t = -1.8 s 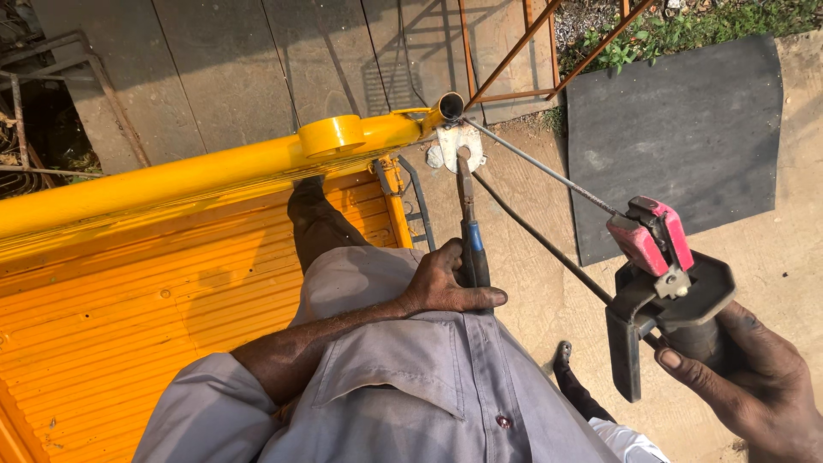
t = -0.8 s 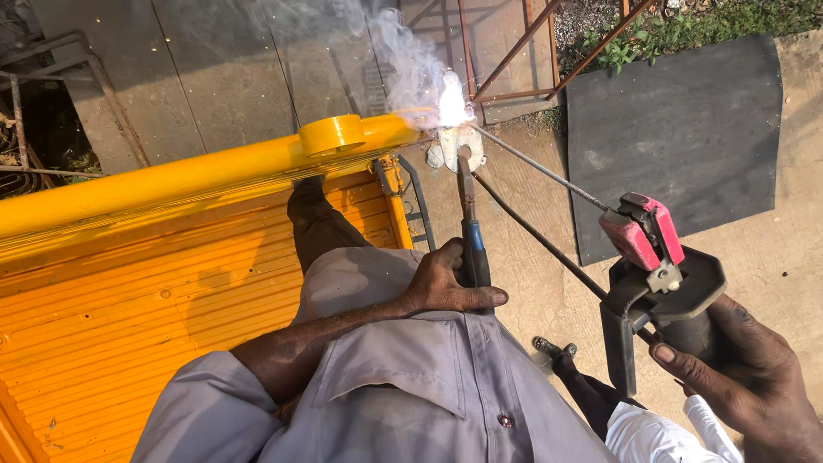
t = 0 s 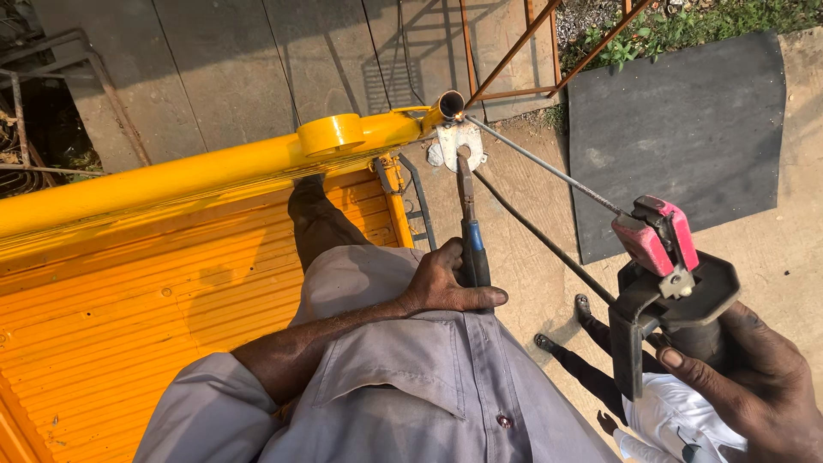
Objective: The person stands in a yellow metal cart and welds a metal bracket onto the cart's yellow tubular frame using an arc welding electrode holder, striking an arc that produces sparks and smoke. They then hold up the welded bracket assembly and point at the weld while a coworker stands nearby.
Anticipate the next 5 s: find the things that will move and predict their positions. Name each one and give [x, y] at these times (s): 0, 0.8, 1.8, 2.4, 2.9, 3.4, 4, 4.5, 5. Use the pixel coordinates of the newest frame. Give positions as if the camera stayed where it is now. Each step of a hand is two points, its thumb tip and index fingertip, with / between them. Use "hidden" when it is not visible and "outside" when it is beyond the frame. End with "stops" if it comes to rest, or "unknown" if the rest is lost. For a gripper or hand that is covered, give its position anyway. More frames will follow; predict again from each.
black and pink welding electrode holder: [674, 293] [683, 295] [700, 291] [724, 291] [780, 292] [796, 291] [816, 292] [822, 291] outside
blue-handled pliers: [471, 229] [474, 230] [493, 229] [511, 229] [540, 227] [555, 225] [576, 223] [583, 223] [620, 223]
white metal bracket with hole: [460, 145] [465, 144] [485, 141] [502, 141] [530, 137] [547, 134] [569, 132] [576, 133] [615, 131]
left hand: [493, 299]/[472, 267] [503, 306]/[479, 271] [524, 308]/[497, 271] [543, 308]/[513, 268] [574, 308]/[539, 271] [591, 305]/[554, 268] [613, 302]/[574, 265] [621, 301]/[580, 267] [666, 307]/[622, 268]
right hand: [669, 357]/[676, 293] [689, 362]/[696, 298] [711, 359]/[717, 291] [735, 360]/[741, 289] [785, 358]/[787, 292] [805, 358]/[809, 292] outside outside outside

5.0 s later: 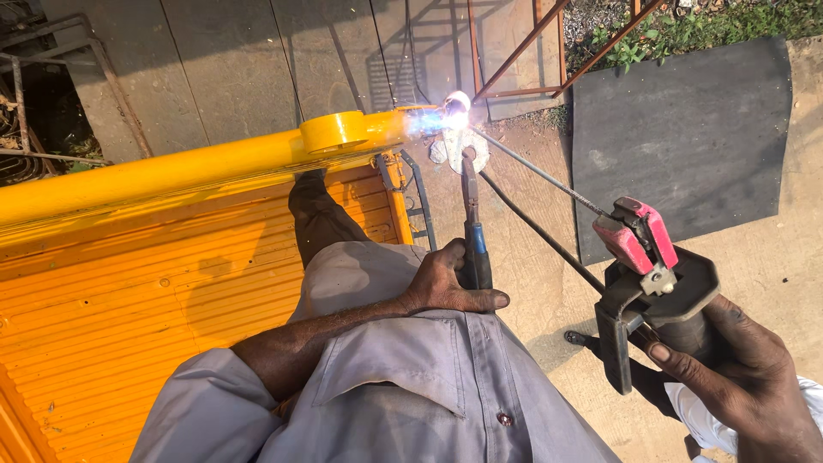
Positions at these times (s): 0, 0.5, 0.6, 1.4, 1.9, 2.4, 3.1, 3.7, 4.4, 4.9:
black and pink welding electrode holder: [657, 292] [822, 303] outside outside outside outside outside outside outside outside
blue-handled pliers: [473, 230] [567, 229] [570, 229] [539, 204] [519, 196] [535, 195] [559, 175] [591, 171] [658, 171] outside
white metal bracket with hole: [465, 148] [588, 123] [593, 122] [558, 26] outside outside outside outside outside outside
left hand: [503, 306]/[479, 270] [604, 320]/[566, 277] [610, 320]/[571, 276] [588, 328]/[536, 270] [579, 346]/[521, 269] [601, 346]/[534, 271] [635, 316]/[567, 251] [662, 323]/[582, 183] [651, 292]/[628, 168] outside
right hand: [666, 352]/[676, 288] outside outside outside outside outside outside outside outside outside

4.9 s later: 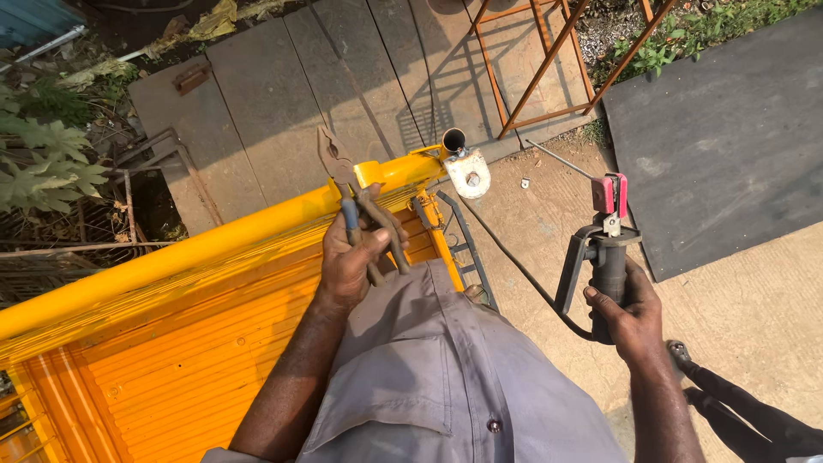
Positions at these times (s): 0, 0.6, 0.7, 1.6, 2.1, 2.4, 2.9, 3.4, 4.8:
black and pink welding electrode holder: [610, 247] [572, 256] [573, 255] [571, 259] [587, 258] [588, 255] [586, 261] [580, 258] [610, 286]
blue-handled pliers: [352, 199] [297, 166] [316, 169] [311, 204] [464, 206] [456, 202] [381, 229] [376, 214] [221, 181]
left hand: [381, 237]/[376, 193] [318, 185]/[286, 158] [326, 187]/[297, 158] [349, 220]/[323, 204] [489, 227]/[463, 208] [480, 220]/[461, 204] [405, 242]/[376, 220] [401, 231]/[374, 210] [236, 202]/[193, 177]
right hand: [588, 293]/[612, 260] [559, 296]/[579, 273] [558, 296]/[579, 272] [560, 303]/[578, 279] [571, 299]/[590, 277] [570, 296]/[587, 274] [569, 300]/[584, 280] [562, 299]/[576, 279] [589, 327]/[603, 307]

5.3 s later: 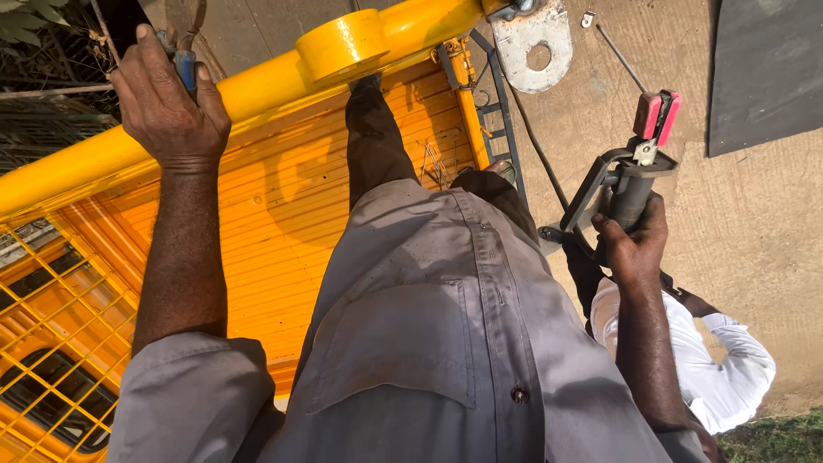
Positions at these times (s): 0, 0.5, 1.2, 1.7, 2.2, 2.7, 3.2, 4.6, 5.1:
black and pink welding electrode holder: [635, 174] [636, 157] [589, 266] [688, 433] outside outside outside outside outside
blue-handled pliers: [181, 54] [169, 51] [188, 12] [220, 27] [220, 44] stops
left hand: [188, 75]/[140, 36] [184, 69]/[119, 15] [214, 65]/[166, 6] [233, 73]/[181, 5] [233, 85]/[172, 17] [232, 87]/[174, 16] [229, 91]/[173, 20] stops
right hand: [597, 217]/[621, 195] [592, 200]/[623, 179] [532, 284]/[581, 278] [577, 428]/[625, 417] outside outside outside [725, 441]/outside [724, 443]/outside

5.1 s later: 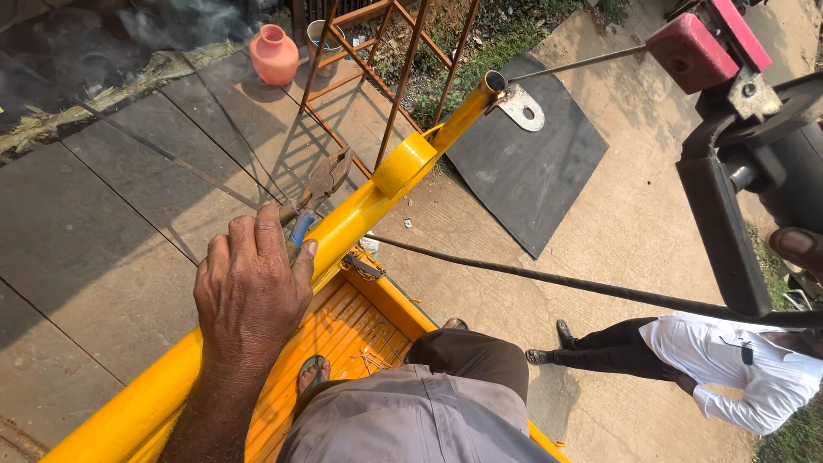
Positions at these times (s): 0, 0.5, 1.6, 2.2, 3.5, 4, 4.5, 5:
black and pink welding electrode holder: [756, 139] [745, 143] [737, 148] [749, 150] [736, 150] [714, 200] [773, 159] [701, 334]
right hand: [737, 226]/[783, 137] [734, 225]/[780, 138] [729, 227]/[775, 143] [729, 231]/[773, 151] [733, 237]/[771, 155] [697, 274]/[743, 201] [725, 252]/[722, 224] [700, 342]/[678, 332]

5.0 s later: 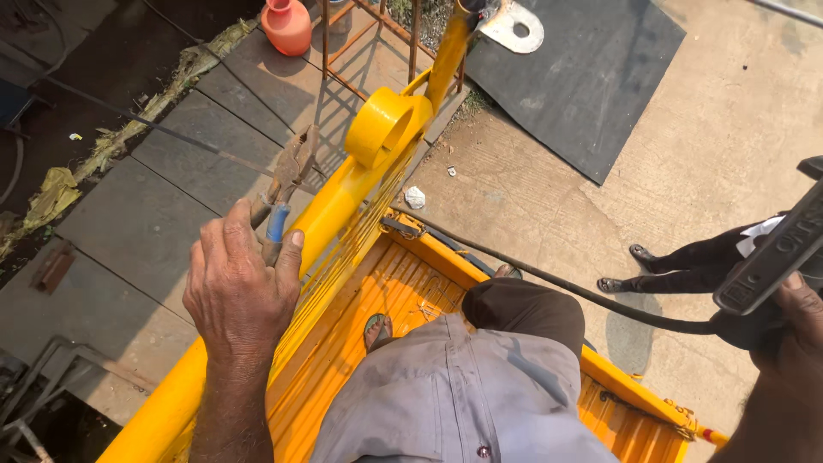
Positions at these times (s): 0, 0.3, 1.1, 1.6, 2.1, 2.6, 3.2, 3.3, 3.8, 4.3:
black and pink welding electrode holder: [782, 264] [718, 357] [681, 341] [721, 323] [643, 287] [607, 358] [563, 414] [564, 414] [562, 400] [560, 371]
blue-handled pliers: [275, 208] [277, 228] [442, 326] [475, 274] [436, 272] [446, 256] [433, 288] [431, 298] [422, 278] [420, 261]
left hand: [297, 242]/[245, 204] [300, 241]/[258, 208] [446, 347]/[442, 333] [496, 280]/[492, 280] [455, 281]/[448, 274] [454, 273]/[450, 268] [437, 303]/[427, 292] [434, 309]/[425, 299] [435, 292]/[425, 288] [437, 266]/[428, 269]
right hand: [781, 275]/[751, 264] [716, 366]/[719, 350] [643, 362]/[656, 336] [681, 341]/[687, 316] [618, 303]/[618, 284] [582, 356]/[588, 354] [546, 406]/[540, 406] [548, 405]/[541, 406] [544, 392]/[536, 394] [542, 368]/[536, 370]

